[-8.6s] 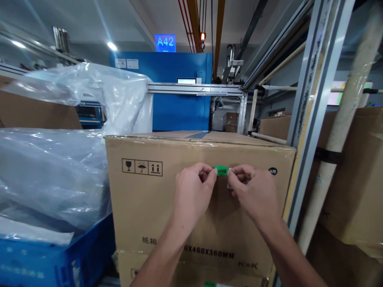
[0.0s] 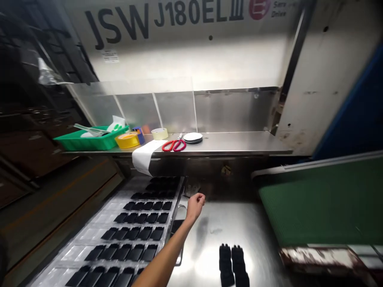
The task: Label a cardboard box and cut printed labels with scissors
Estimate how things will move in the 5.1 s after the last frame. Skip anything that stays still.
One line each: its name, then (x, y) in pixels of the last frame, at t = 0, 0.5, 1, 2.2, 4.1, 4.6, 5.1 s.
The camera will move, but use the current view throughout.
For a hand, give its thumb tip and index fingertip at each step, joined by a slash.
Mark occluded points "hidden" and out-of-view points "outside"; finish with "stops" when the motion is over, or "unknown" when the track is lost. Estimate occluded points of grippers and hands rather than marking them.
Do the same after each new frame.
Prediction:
white printed label sheet: (147, 154) (147, 154) (154, 150) (230, 217) (267, 215) (256, 207) (268, 210)
red-handled scissors: (176, 144) (176, 144) (176, 144) (262, 214) (292, 243) (295, 256) (298, 271)
left hand: (203, 196)/(205, 199) (151, 154)/(153, 154) (157, 151)/(157, 149) (222, 224)/(233, 218) (255, 210)/(241, 201) (246, 207)/(234, 209) (263, 213)/(253, 214)

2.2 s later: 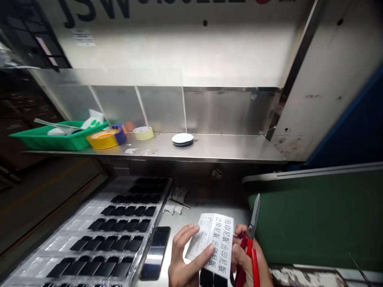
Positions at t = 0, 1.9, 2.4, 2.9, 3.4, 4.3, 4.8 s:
white printed label sheet: (214, 242) (256, 242) (245, 228) (257, 234) (262, 248) (258, 252) (259, 249)
red-handled scissors: (250, 243) (282, 280) outside outside outside outside outside
left hand: (202, 253)/(214, 250) (242, 239)/(227, 224) (232, 233)/(219, 234) (251, 242)/(240, 241) (261, 271)/(258, 262) (263, 276)/(257, 266) (260, 274)/(255, 267)
right hand: (234, 244)/(237, 234) outside/(266, 257) unknown

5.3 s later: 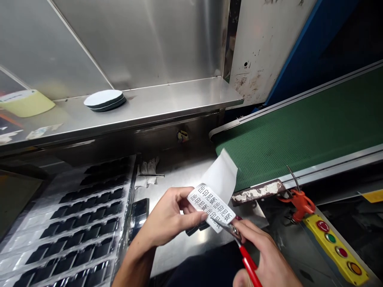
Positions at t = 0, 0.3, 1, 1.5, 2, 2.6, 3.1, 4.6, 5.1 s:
right hand: (245, 276)/(226, 218) (243, 277)/(228, 221) (241, 277)/(226, 220) (240, 280)/(226, 220) (238, 280)/(224, 224) (237, 281)/(222, 225) (239, 281)/(222, 226) (238, 277)/(225, 226) (239, 273)/(226, 231)

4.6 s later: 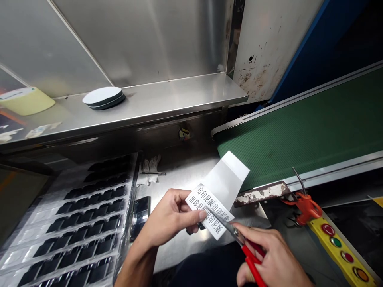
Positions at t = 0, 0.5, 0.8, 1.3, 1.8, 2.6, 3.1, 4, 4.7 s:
white printed label sheet: (216, 196) (215, 198) (215, 198) (214, 200) (216, 201) (214, 202) (219, 202) stops
left hand: (209, 220)/(209, 213) (209, 219)/(211, 212) (209, 220)/(210, 214) (210, 219)/(209, 215) (208, 216)/(207, 218) (208, 216)/(206, 220) (212, 221)/(209, 224) (217, 227)/(217, 228) (215, 219)/(213, 227)
right hand: (239, 283)/(226, 229) (240, 279)/(227, 234) (242, 276)/(228, 240) (241, 276)/(228, 238) (241, 277)/(234, 254) outside/(233, 252) (238, 286)/(242, 259) (236, 279)/(243, 262) (239, 280)/(232, 252)

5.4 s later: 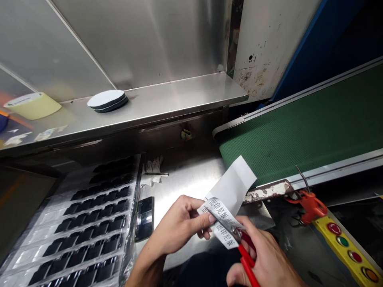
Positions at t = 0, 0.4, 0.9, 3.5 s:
white printed label sheet: (227, 202) (226, 202) (227, 202) (222, 209)
left hand: (219, 220)/(218, 229) (218, 221)/(222, 227) (218, 220)/(221, 227) (213, 201)/(215, 204)
right hand: (231, 278)/(230, 234) (230, 277)/(229, 239) (230, 272)/(231, 246) unknown

